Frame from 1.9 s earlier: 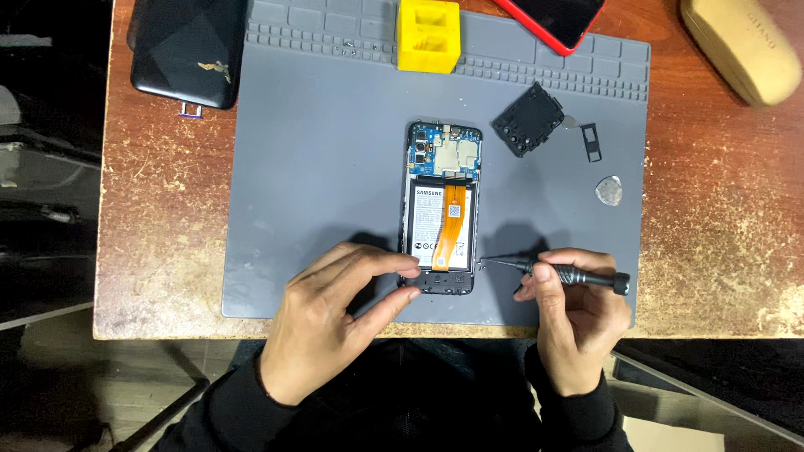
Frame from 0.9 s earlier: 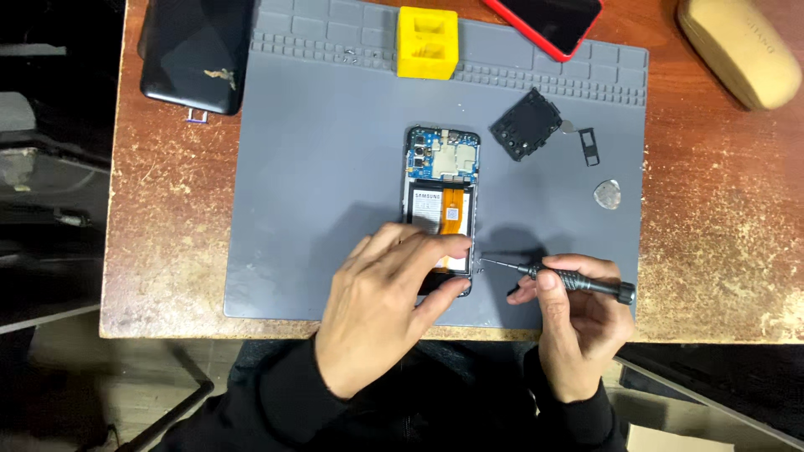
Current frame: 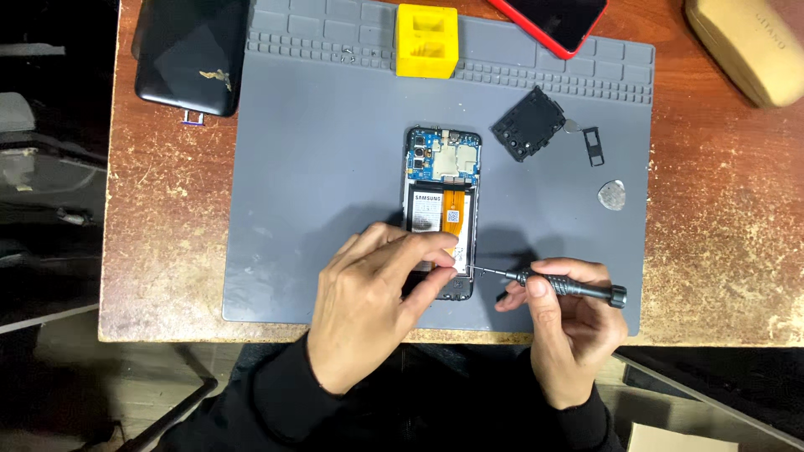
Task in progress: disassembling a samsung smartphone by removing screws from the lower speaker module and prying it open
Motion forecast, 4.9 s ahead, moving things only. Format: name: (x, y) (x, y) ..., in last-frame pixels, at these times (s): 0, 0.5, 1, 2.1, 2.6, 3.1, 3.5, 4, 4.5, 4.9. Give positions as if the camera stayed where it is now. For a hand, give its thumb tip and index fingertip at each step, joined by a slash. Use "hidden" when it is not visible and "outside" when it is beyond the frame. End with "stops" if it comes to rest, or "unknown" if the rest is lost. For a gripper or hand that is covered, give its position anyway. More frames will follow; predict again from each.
dark metal precision screwdriver: (560, 285) (547, 286) (538, 295) (516, 323) (508, 339) (503, 347) (503, 349) (500, 352) stops
left hand: (450, 267)/(448, 240) (449, 274)/(444, 246) (401, 257)/(393, 242) (401, 272)/(401, 262) (408, 281)/(404, 273) stops
right hand: (536, 279)/(540, 271) (522, 280)/(526, 272) (513, 290)/(519, 282) (484, 317)/(495, 306) (479, 324)/(492, 318) (472, 331)/(483, 323) (473, 334)/(482, 326) (471, 343)/(477, 330) stops

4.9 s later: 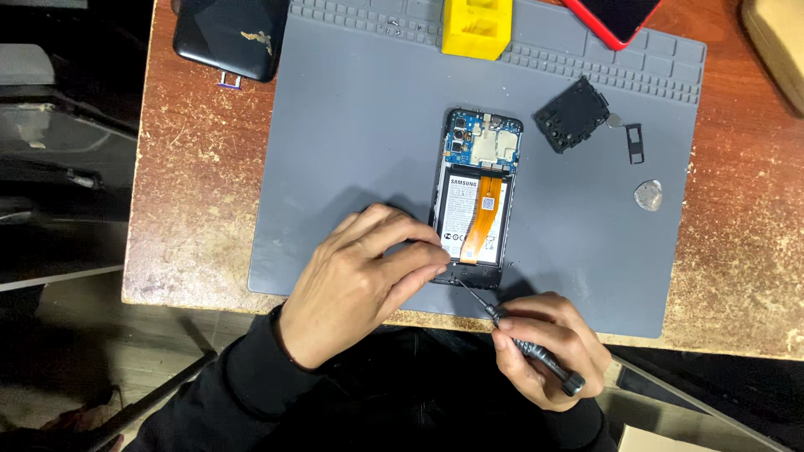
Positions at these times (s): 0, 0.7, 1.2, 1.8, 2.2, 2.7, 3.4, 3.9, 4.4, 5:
dark metal precision screwdriver: (528, 348) (534, 348) (537, 338) (527, 344) (522, 350) (518, 350) (514, 353) (522, 348) (524, 313) (518, 301)
left hand: (442, 265)/(438, 259) (444, 266)/(437, 260) (442, 266)/(438, 260) (443, 267)/(437, 261) (443, 267)/(436, 261) (444, 268)/(437, 261) (442, 269)/(438, 260) (443, 268)/(436, 262) (457, 283)/(456, 263) (485, 304)/(479, 279)
right hand: (499, 332)/(506, 323) (502, 332)/(506, 322) (506, 323)/(514, 315) (500, 325)/(504, 316) (498, 333)/(500, 325) (493, 337)/(495, 325) (495, 333)/(494, 330) (494, 339)/(494, 325) (485, 300)/(508, 292) (488, 295)/(505, 289)

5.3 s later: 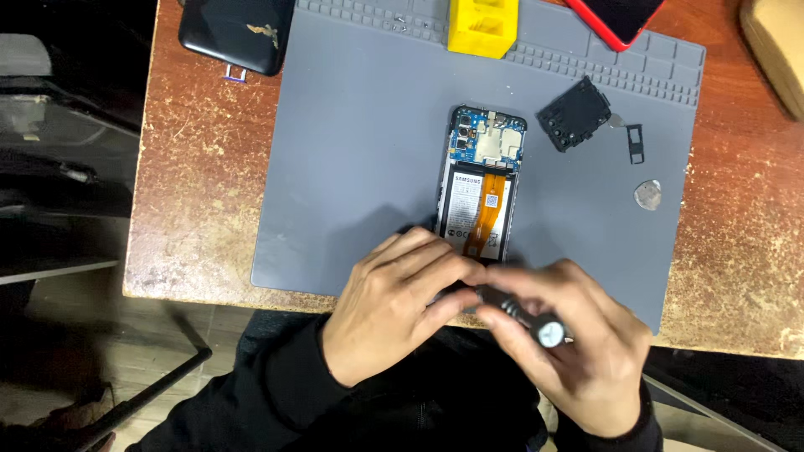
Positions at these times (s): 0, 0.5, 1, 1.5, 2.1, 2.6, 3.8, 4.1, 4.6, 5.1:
dark metal precision screwdriver: (511, 306) (512, 302) (516, 298) (518, 303) (605, 292) (601, 287) (594, 290) (589, 286) stops
left hand: (479, 288)/(476, 279) (489, 303)/(490, 266) (477, 287)/(485, 268) (481, 293)/(485, 274) (442, 281)/(438, 251) (437, 269)/(435, 247) (503, 267)/(508, 248) (495, 253)/(494, 250) (490, 264)/(502, 250) (484, 258)/(486, 253)
right hand: (469, 316)/(498, 266) (475, 301)/(492, 288) (476, 294)/(511, 277) (477, 301)/(489, 271) (579, 278)/(581, 276) (590, 273)/(585, 279) (575, 281)/(574, 276) (571, 279)/(568, 274) stops

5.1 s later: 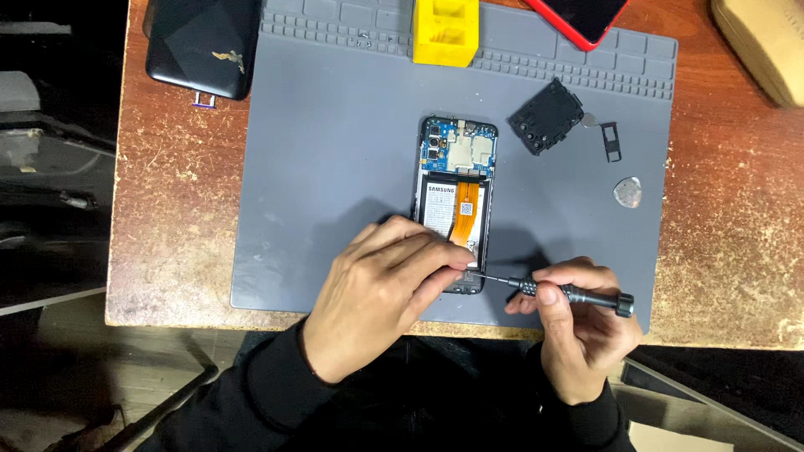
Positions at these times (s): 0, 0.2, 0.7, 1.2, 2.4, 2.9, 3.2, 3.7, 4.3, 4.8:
left hand: (459, 268)/(460, 263) (436, 273)/(436, 260) (398, 256)/(400, 245) (398, 250)/(403, 242) (404, 255)/(406, 247) stops

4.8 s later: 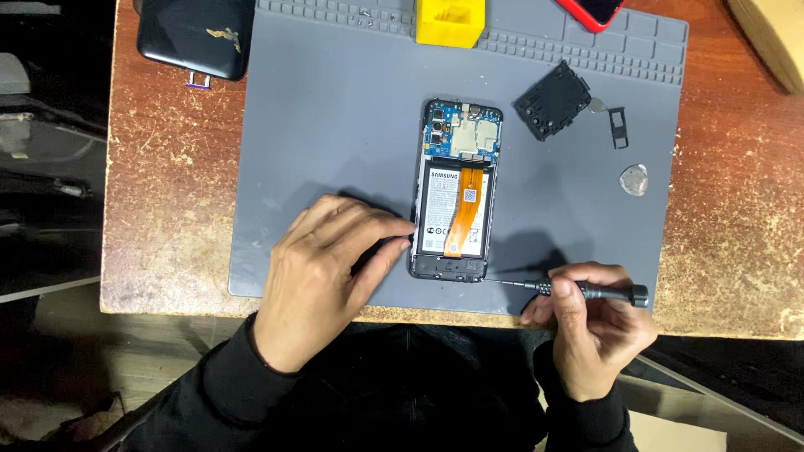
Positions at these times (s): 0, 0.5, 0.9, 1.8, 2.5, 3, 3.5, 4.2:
dark metal precision screwdriver: (582, 290) (581, 292) (577, 299) (542, 308) (551, 312) (537, 309) stops
left hand: (408, 241)/(407, 232) (408, 241)/(407, 232) (408, 241)/(407, 232) (507, 299)/(503, 280) (513, 299)/(511, 274) (498, 288)/(506, 274) (497, 291)/(506, 272) (494, 290)/(500, 272)
right hand: (560, 276)/(562, 278) (560, 278)/(561, 280) (559, 280)/(566, 283) (501, 304)/(535, 273) (505, 298)/(538, 291) (499, 310)/(532, 282) (508, 310)/(518, 298) (508, 306)/(513, 283)

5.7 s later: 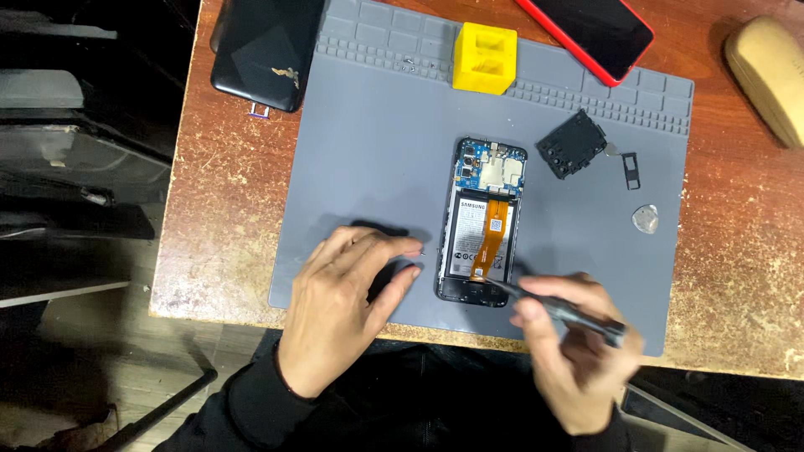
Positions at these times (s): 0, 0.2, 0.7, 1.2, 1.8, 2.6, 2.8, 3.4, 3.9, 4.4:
dark metal precision screwdriver: (563, 310) (517, 292) (492, 283) (535, 293) (571, 330) (566, 321) (569, 321) (568, 319) stops
left hand: (416, 268)/(416, 250) (414, 267)/(414, 250) (414, 267)/(417, 245) (417, 266)/(417, 251) (455, 290)/(456, 275) (471, 291)/(473, 276) (474, 289)/(477, 277) (480, 288)/(482, 279) (486, 287)/(485, 277) (488, 285)/(488, 278)
right hand: (530, 302)/(536, 283) (484, 286)/(489, 269) (466, 276)/(472, 263) (506, 292)/(508, 278) (548, 325)/(547, 313) (545, 315)/(541, 304) (547, 314)/(542, 303) (547, 311)/(542, 302) (548, 309)/(542, 298) (549, 306)/(542, 295)

